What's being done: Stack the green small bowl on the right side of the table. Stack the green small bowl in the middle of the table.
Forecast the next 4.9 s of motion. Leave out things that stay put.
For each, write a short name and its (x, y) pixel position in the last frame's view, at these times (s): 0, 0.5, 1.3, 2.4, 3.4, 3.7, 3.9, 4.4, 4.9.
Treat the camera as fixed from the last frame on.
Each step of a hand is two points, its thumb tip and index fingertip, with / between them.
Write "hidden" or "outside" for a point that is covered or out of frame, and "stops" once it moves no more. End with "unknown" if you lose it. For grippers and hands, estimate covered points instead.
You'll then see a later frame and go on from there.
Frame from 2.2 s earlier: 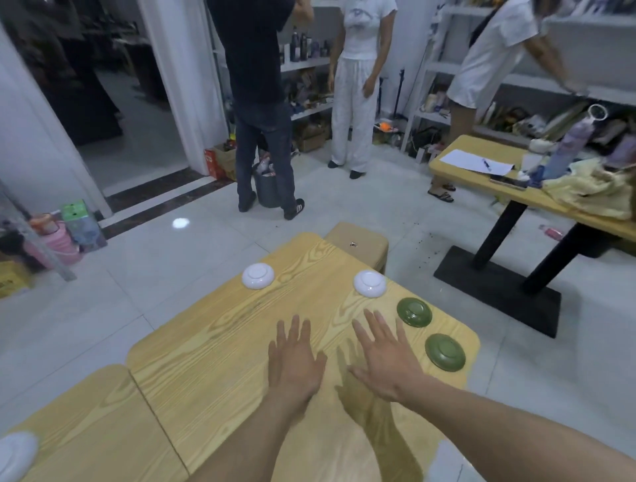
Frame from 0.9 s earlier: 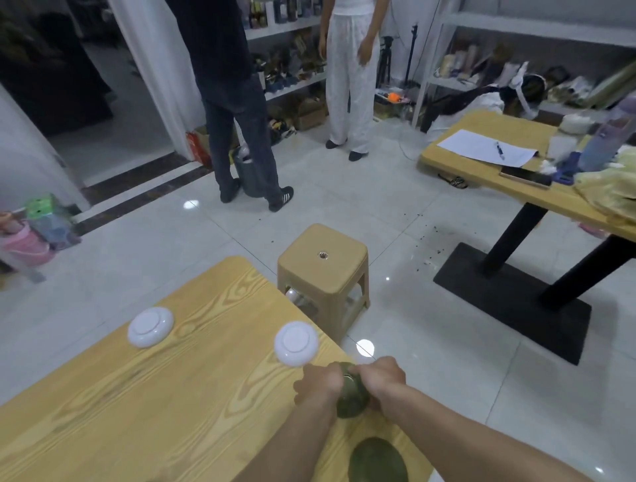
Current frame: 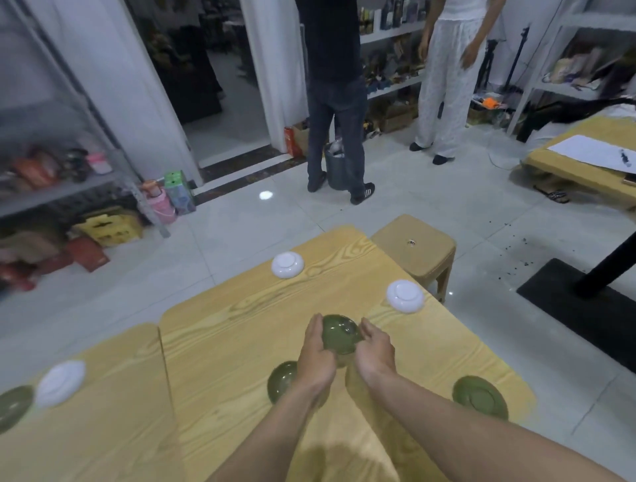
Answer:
small green bowl: (340, 334) (293, 385) (285, 386) (285, 386) hidden hidden hidden hidden hidden
small green bowl: (480, 399) (480, 399) (480, 399) (432, 354) (284, 386) (283, 389) stops
left hand: (331, 352)/(318, 315) (273, 414)/(273, 363) (472, 442)/(465, 379) (417, 335)/(416, 351) (270, 399)/(258, 366) (196, 387)/(179, 346) (92, 417)/(65, 368) outside outside
right hand: (358, 345)/(362, 322) (306, 403)/(310, 366) (486, 432)/(509, 383) (449, 339)/(452, 347) (287, 402)/(290, 356) (204, 435)/(207, 348) (108, 454)/(124, 352) outside outside

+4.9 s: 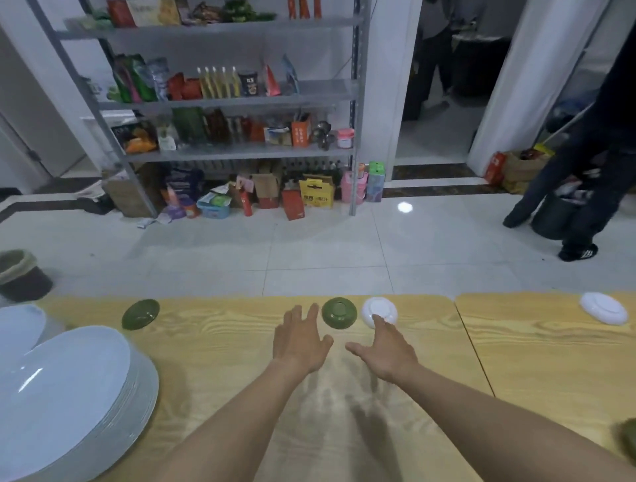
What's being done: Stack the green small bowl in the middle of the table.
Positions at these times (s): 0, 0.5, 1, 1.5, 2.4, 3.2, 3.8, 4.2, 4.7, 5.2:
small green bowl: (339, 312) (338, 312) (338, 319) (417, 326) outside outside stops
left hand: (329, 330)/(312, 300) (334, 310)/(323, 306) (338, 324)/(323, 309) (405, 340)/(406, 301) outside outside outside outside outside outside
right hand: (348, 339)/(377, 313) (339, 322)/(345, 323) (341, 308)/(345, 321) (433, 336)/(436, 324) outside outside outside outside outside outside

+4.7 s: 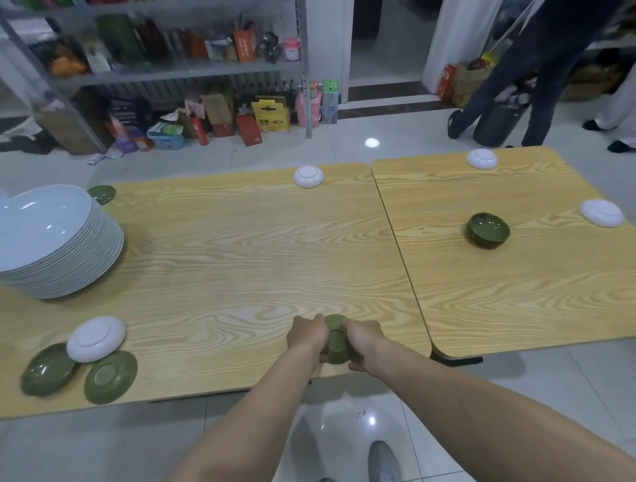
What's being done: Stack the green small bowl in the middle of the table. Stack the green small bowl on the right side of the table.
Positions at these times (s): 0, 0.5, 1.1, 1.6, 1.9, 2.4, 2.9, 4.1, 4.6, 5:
small green bowl: (336, 339) (413, 265) (492, 225) (480, 234) (491, 227) stops
left hand: (319, 317)/(316, 324) (399, 263)/(397, 247) (494, 227)/(489, 205) (489, 222)/(493, 209) (461, 209)/(449, 174) (243, 215)/(210, 168) outside outside outside outside
right hand: (340, 321)/(345, 330) (428, 274)/(434, 261) (512, 232)/(519, 214) (503, 233)/(510, 218) (458, 210)/(465, 173) (266, 218)/(266, 159) outside outside outside outside

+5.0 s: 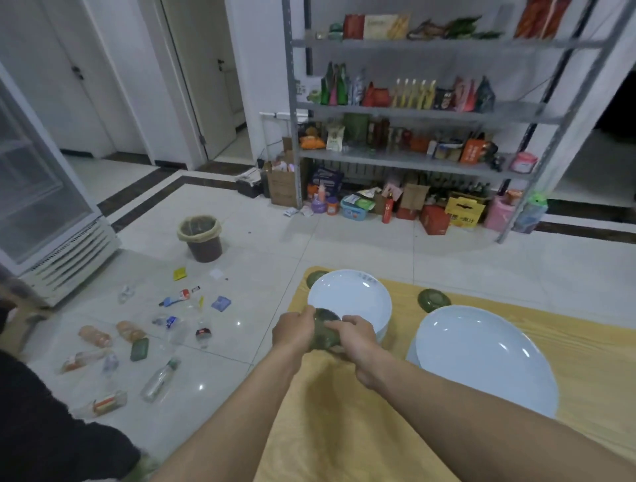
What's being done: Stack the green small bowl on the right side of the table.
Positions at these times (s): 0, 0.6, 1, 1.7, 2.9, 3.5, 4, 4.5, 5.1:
small green bowl: (324, 329) outside outside outside outside stops
left hand: (310, 309)/(314, 322) outside outside outside outside outside outside (455, 257)/(443, 272) (431, 276)/(419, 287)
right hand: (326, 323)/(336, 318) outside outside outside outside outside outside (510, 286)/(513, 297) (453, 285)/(459, 303)

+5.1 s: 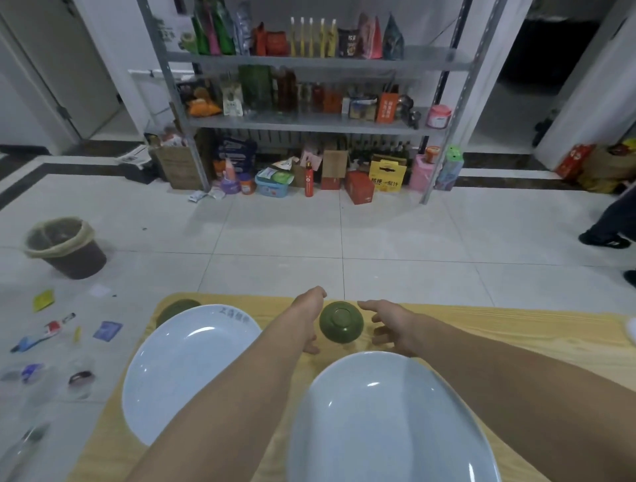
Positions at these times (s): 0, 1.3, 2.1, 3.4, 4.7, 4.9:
small green bowl: (341, 322) (473, 314) outside outside outside outside
left hand: (325, 296)/(315, 309) (462, 315)/(457, 289) outside outside outside unknown
right hand: (356, 304)/(368, 322) (509, 352)/(493, 325) outside outside outside outside

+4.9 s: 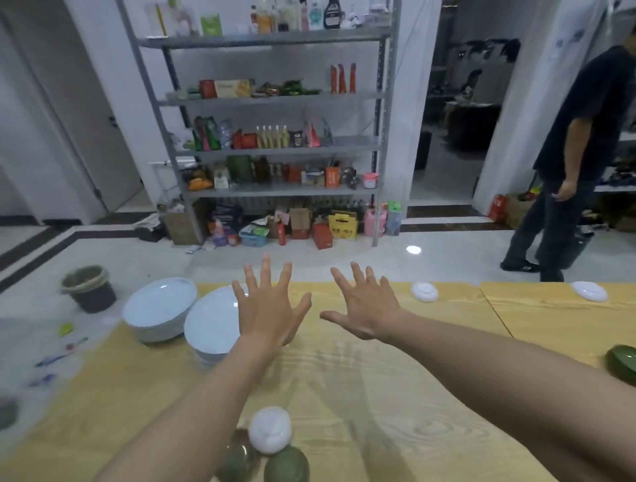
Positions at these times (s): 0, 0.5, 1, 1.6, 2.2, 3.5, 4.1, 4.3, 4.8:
small green bowl: (150, 287) (150, 287) (150, 287) (150, 287) (153, 287) (265, 250) (511, 339) (599, 348) outside
left hand: (309, 290)/(287, 259) (141, 304)/(126, 277) (110, 264)/(110, 270) (125, 271)/(127, 279) (146, 279)/(153, 284) (254, 256)/(263, 236) (504, 322)/(500, 306) (589, 324)/(580, 313) outside
right hand: (320, 310)/(333, 264) (158, 320)/(182, 275) (131, 267)/(162, 256) (150, 254)/(163, 265) (153, 280)/(160, 286) (275, 262)/(280, 249) (527, 349)/(539, 341) (611, 353)/(612, 347) outside

